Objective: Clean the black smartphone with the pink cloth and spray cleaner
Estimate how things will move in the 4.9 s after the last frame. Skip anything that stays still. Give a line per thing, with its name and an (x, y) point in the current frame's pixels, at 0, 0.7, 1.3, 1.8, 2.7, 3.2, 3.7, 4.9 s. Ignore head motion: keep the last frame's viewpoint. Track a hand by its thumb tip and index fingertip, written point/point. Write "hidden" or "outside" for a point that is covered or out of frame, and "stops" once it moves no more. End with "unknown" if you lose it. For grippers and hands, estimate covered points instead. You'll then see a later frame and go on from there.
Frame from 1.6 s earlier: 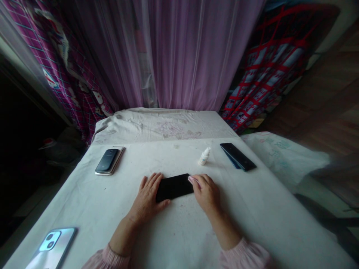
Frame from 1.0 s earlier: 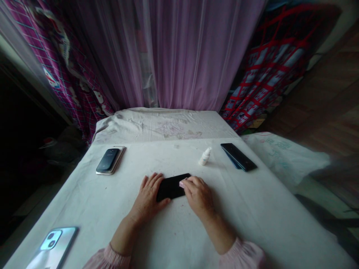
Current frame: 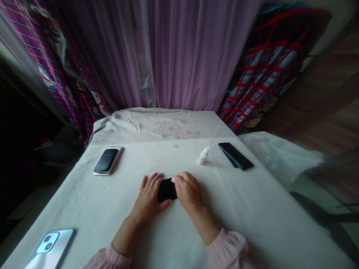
pink cloth: (174, 179) (170, 179) (193, 172) (194, 183) (193, 172) (202, 178) (198, 177) (193, 174)
left hand: (169, 200)/(166, 180) (172, 201)/(167, 181) (171, 203)/(167, 179) (170, 198)/(168, 178) (170, 199)/(166, 177) (162, 203)/(160, 184) (167, 201)/(162, 180) (168, 202)/(165, 181)
right hand: (177, 179)/(174, 180) (173, 178)/(171, 180) (192, 170)/(190, 171) (194, 181)/(191, 182) (192, 168)/(189, 169) (203, 171)/(198, 170) (200, 172)/(194, 172) (195, 173)/(190, 171)

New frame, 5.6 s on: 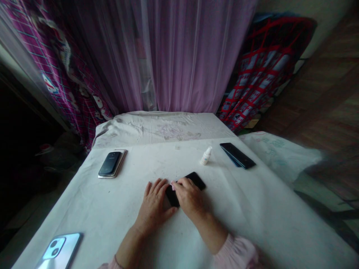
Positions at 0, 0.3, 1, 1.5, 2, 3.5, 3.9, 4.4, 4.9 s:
black smartphone: (184, 189) (183, 190) (182, 190) (184, 188) (183, 189) (180, 180) (181, 176) (178, 176) (171, 177)
pink cloth: (174, 185) (193, 175) (192, 175) (170, 195) (199, 184) (192, 175) (164, 187) (195, 163) (194, 171)
left hand: (175, 207)/(171, 185) (175, 207)/(171, 185) (173, 206)/(168, 187) (172, 203)/(168, 186) (174, 205)/(169, 186) (168, 190)/(170, 184) (164, 189)/(168, 191) (164, 188)/(169, 184) (160, 185)/(162, 186)
right hand: (177, 185)/(171, 186) (195, 174)/(190, 172) (195, 175)/(190, 173) (173, 195)/(167, 193) (202, 184)/(196, 181) (195, 175)/(189, 170) (169, 187)/(162, 182) (196, 163)/(192, 161) (192, 167)/(189, 167)

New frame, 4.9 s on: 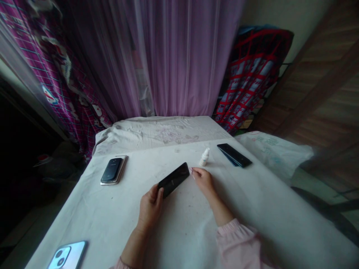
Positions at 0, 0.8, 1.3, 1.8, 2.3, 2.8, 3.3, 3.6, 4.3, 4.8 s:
black smartphone: (172, 180) (176, 190) (177, 190) (176, 180) (187, 191) (192, 198) (191, 199) (191, 201) stops
pink cloth: (194, 173) (184, 177) (182, 179) (201, 181) (212, 180) (208, 189) (204, 188) (208, 192) (186, 194) (198, 189)
left hand: (162, 188)/(164, 189) (169, 194)/(171, 190) (169, 195)/(171, 191) (166, 192)/(164, 189) (169, 200)/(175, 193) (171, 216)/(184, 210) (182, 214)/(175, 193) (184, 218)/(176, 195) stops
right hand: (192, 169)/(189, 170) (187, 177)/(181, 174) (185, 180)/(179, 176) (200, 173)/(196, 171) (210, 173)/(210, 171) (209, 184)/(204, 182) (207, 191)/(202, 188) (208, 190)/(204, 190) (187, 191)/(184, 194) (200, 187)/(197, 190)

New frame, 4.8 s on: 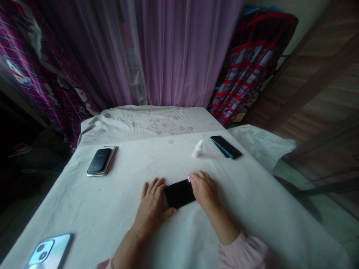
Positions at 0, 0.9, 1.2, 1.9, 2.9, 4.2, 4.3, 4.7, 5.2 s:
black smartphone: (183, 193) (182, 191) (181, 193) (181, 193) (180, 191) (174, 192) (174, 192) (177, 190) (177, 190)
pink cloth: (190, 179) (196, 177) (182, 183) (180, 181) (194, 190) (170, 168) (170, 168) (187, 175) (182, 171)
left hand: (174, 208)/(167, 187) (172, 207)/(166, 189) (173, 208)/(166, 189) (173, 206)/(166, 188) (163, 186)/(163, 182) (174, 207)/(168, 183) (175, 206)/(168, 183) (173, 204)/(167, 183) (174, 202)/(168, 183)
right hand: (191, 177)/(188, 181) (198, 174)/(194, 177) (184, 180)/(180, 183) (181, 179)/(179, 183) (195, 188)/(192, 193) (171, 166)/(170, 169) (170, 167)/(169, 169) (189, 173)/(186, 175) (183, 169)/(181, 172)

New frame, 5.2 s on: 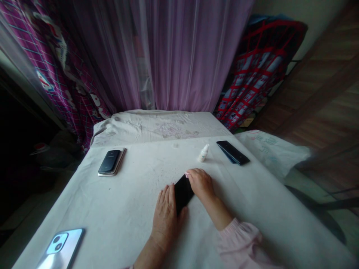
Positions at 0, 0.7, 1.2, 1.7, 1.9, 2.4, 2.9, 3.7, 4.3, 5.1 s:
black smartphone: (182, 193) (183, 192) (178, 185) (178, 185) (178, 186) (178, 185) (178, 186) (178, 195) (182, 198) (181, 197)
pink cloth: (187, 175) (188, 176) (201, 187) (188, 177) (178, 178) (175, 178) (177, 179) (191, 194) (186, 177) (183, 176)
left hand: (179, 206)/(173, 186) (179, 206)/(173, 185) (156, 198)/(164, 182) (171, 203)/(174, 190) (172, 204)/(173, 191) (169, 203)/(173, 190) (171, 204)/(173, 191) (190, 205)/(171, 185) (191, 220)/(178, 188) (197, 223)/(181, 194)
right hand: (188, 173)/(187, 176) (190, 174)/(188, 177) (202, 184)/(199, 188) (189, 175)/(187, 178) (178, 176)/(177, 178) (175, 175)/(173, 178) (177, 175)/(175, 179) (191, 191)/(188, 194) (186, 175)/(185, 176) (183, 173)/(180, 177)

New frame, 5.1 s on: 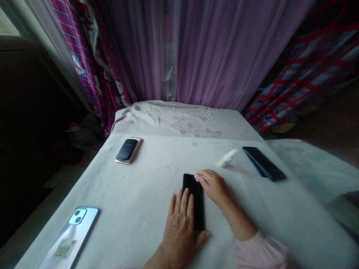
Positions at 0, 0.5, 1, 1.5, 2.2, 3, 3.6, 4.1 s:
pink cloth: (199, 178) (188, 177) (189, 176) (193, 178) (189, 176) (184, 173) (186, 175) (206, 185)
left hand: (208, 233)/(194, 197) (209, 233)/(195, 197) (210, 235)/(196, 198) (207, 237)/(196, 199) (201, 231)/(195, 197) (203, 227)/(194, 197) (202, 225)/(193, 196) (203, 222)/(193, 194)
right hand: (198, 175)/(195, 178) (190, 174)/(187, 177) (188, 173)/(185, 176) (193, 174)/(190, 178) (190, 174)/(187, 177) (184, 172)/(181, 174) (187, 173)/(184, 174) (207, 182)/(203, 185)

